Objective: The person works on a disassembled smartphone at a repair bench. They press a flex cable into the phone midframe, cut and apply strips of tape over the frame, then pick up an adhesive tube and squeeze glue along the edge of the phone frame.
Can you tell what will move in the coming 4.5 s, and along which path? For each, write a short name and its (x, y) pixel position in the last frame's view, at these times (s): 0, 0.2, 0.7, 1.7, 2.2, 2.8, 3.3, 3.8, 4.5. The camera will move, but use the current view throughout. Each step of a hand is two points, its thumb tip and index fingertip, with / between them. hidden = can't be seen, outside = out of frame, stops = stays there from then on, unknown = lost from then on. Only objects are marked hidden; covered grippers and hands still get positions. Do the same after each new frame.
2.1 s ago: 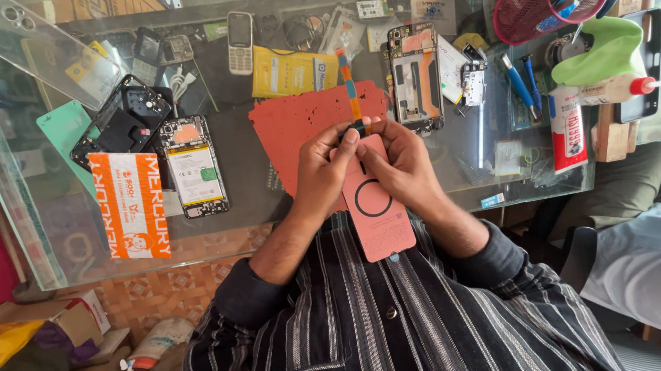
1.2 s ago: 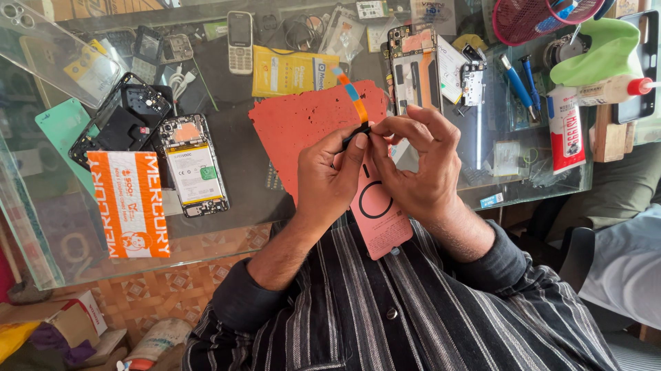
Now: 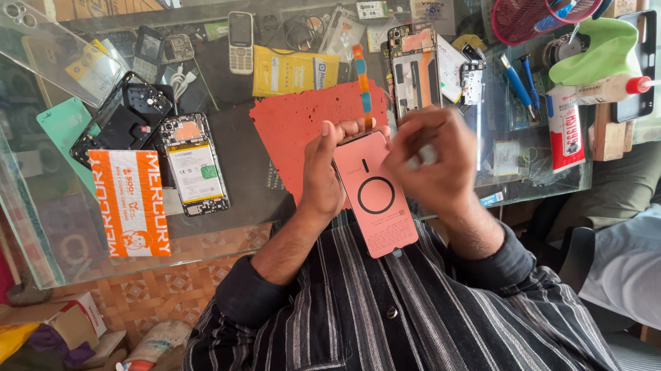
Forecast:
pink-backed phone display with flex cable: (376, 195) (372, 197) (370, 211) (369, 217) (379, 212) (341, 157) (339, 161) (344, 157) (344, 157)
roll of masking tape: hidden hidden hidden hidden hidden (470, 155) (466, 192) (470, 248) (448, 219)
left hand: (324, 122)/(370, 123) (319, 126)/(379, 128) (352, 145)/(381, 137) (373, 176)/(361, 142) (393, 176)/(372, 143) (381, 130)/(357, 106) (374, 161)/(348, 146) (445, 260)/(441, 220) (464, 249)/(461, 233)
right hand: (397, 137)/(415, 124) (461, 110)/(472, 63) (374, 170)/(391, 169) (412, 205)/(394, 181) (415, 194)/(429, 143) (497, 223)/(498, 218) (448, 195)/(455, 179) (495, 272)/(475, 253) (482, 240)/(469, 207)

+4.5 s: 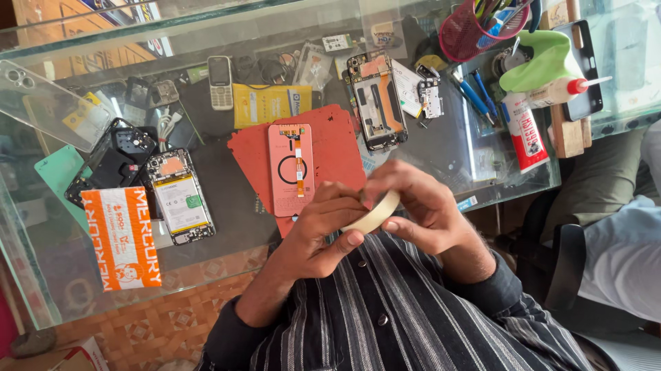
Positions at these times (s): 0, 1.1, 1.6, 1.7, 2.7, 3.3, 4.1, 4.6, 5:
roll of masking tape: (370, 213) (345, 168) (342, 167) (352, 166) (368, 183) (371, 191) (356, 179) (342, 175) (344, 175)
left hand: (364, 238)/(370, 223) (363, 196)/(361, 155) (335, 176)/(334, 137) (330, 173)/(344, 152) (355, 214)/(363, 205) (367, 214)/(375, 205) (364, 206)/(368, 190) (357, 199)/(360, 183) (358, 200)/(361, 185)
right hand: (385, 227)/(372, 194) (377, 190)/(364, 163) (369, 190)/(371, 157) (380, 181)/(376, 165) (403, 163)/(368, 161) (385, 176)/(376, 148) (379, 181)/(380, 163) (369, 184)/(374, 172) (374, 177)/(379, 166)

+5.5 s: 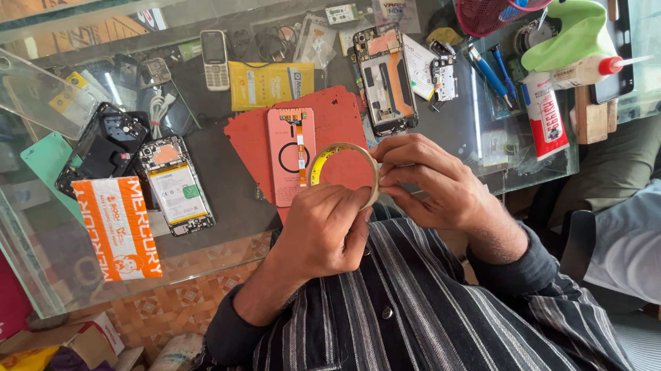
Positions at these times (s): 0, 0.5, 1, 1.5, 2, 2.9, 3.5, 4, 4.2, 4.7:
roll of masking tape: (344, 176) (345, 178) (347, 175) (350, 175) (347, 168) (338, 175) (337, 163) (345, 170) (342, 168) (355, 176)
left hand: (365, 211)/(371, 193) (366, 212)/(371, 197) (364, 210)/(371, 192) (362, 197)/(366, 174) (358, 198)/(376, 163) (340, 189)/(354, 159) (369, 181)/(351, 151) (360, 186)/(351, 153) (362, 184)/(348, 151) (361, 188)/(356, 158)
right hand: (380, 188)/(386, 175) (384, 183)/(387, 177) (387, 180)/(388, 169) (388, 187)/(392, 173) (379, 171)/(378, 158) (400, 172)/(403, 174) (374, 185)/(388, 176) (376, 194)/(370, 185) (372, 194)/(374, 183) (371, 199)/(370, 183)

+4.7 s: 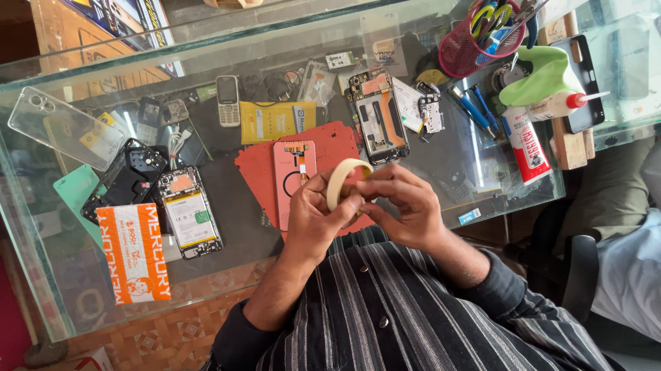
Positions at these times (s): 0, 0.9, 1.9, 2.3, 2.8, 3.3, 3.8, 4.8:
roll of masking tape: (349, 187) (346, 195) (336, 183) (329, 176) (325, 171) (327, 177) (330, 179) (329, 165)
left hand: (354, 197)/(350, 173) (357, 204)/(353, 187) (345, 210)/(346, 175) (338, 202)/(340, 174) (334, 194)/(338, 171) (336, 198)/(341, 177) (340, 200)/(344, 180) (347, 195)/(347, 180)
right hand: (363, 206)/(361, 191) (368, 204)/(372, 199) (432, 152)/(427, 149) (431, 155)/(434, 162) (442, 125)/(468, 88) (408, 95)/(403, 61) (408, 86)/(394, 58) (355, 184)/(357, 169)

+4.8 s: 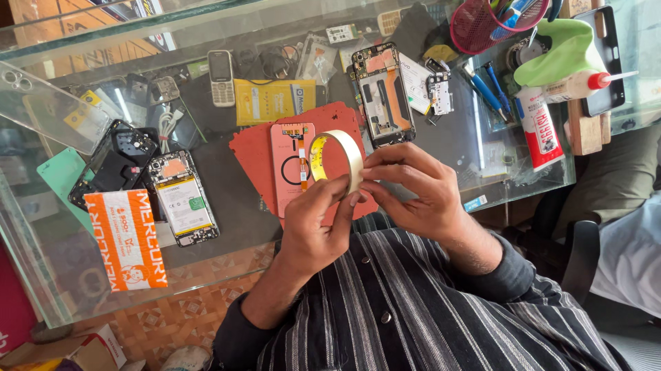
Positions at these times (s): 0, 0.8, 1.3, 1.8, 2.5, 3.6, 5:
roll of masking tape: (336, 163) (332, 170) (332, 173) (332, 175) (330, 175) (327, 176) (290, 148)
left hand: (355, 195)/(355, 179) (355, 202)/(357, 187) (355, 204)/(357, 191) (357, 205)/(358, 185) (354, 203)/(358, 181) (346, 195)/(348, 168) (319, 157)/(317, 154)
right hand: (365, 183)/(367, 169) (365, 186)/(376, 178) (370, 190)/(376, 188) (373, 187)/(377, 179) (371, 184)/(376, 172) (361, 189)/(368, 161) (353, 154)/(358, 152)

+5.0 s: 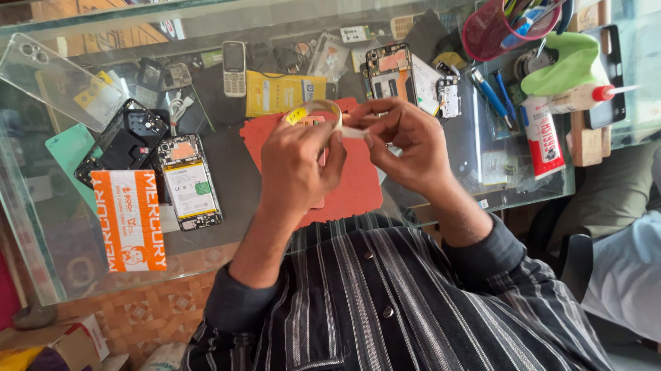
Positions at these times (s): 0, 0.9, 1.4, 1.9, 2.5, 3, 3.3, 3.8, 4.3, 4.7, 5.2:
pink-backed phone display with flex cable: (319, 202) (319, 202) (319, 202) (319, 202) (319, 202) (304, 154) (307, 151) (304, 150) (321, 176) (315, 173) (328, 183)
roll of masking tape: (313, 118) (285, 148) (285, 138) (265, 134) (321, 176) (471, 129) stops
strip of masking tape: (353, 132) (329, 150) (334, 145) (307, 136) (345, 115) (484, 109) (409, 119) (349, 105) (331, 145) (329, 152) (345, 164)
left hand: (337, 134)/(335, 131) (311, 153)/(307, 159) (311, 154)/(309, 152) (282, 134)/(281, 142) (327, 179)/(312, 184) (322, 147)/(276, 119) (318, 142)/(283, 124) (319, 142)/(285, 117) (304, 139)/(327, 147) (323, 149)/(321, 149) (339, 168)/(332, 169)
right hand: (369, 134)/(374, 132) (345, 146)/(354, 149) (352, 140)/(353, 136) (325, 139)/(329, 137) (342, 191)/(366, 129) (458, 154)/(497, 124) (406, 156)/(420, 131) (363, 161)/(359, 116) (383, 154)/(337, 148) (381, 155)/(341, 151) (368, 174)/(368, 157)

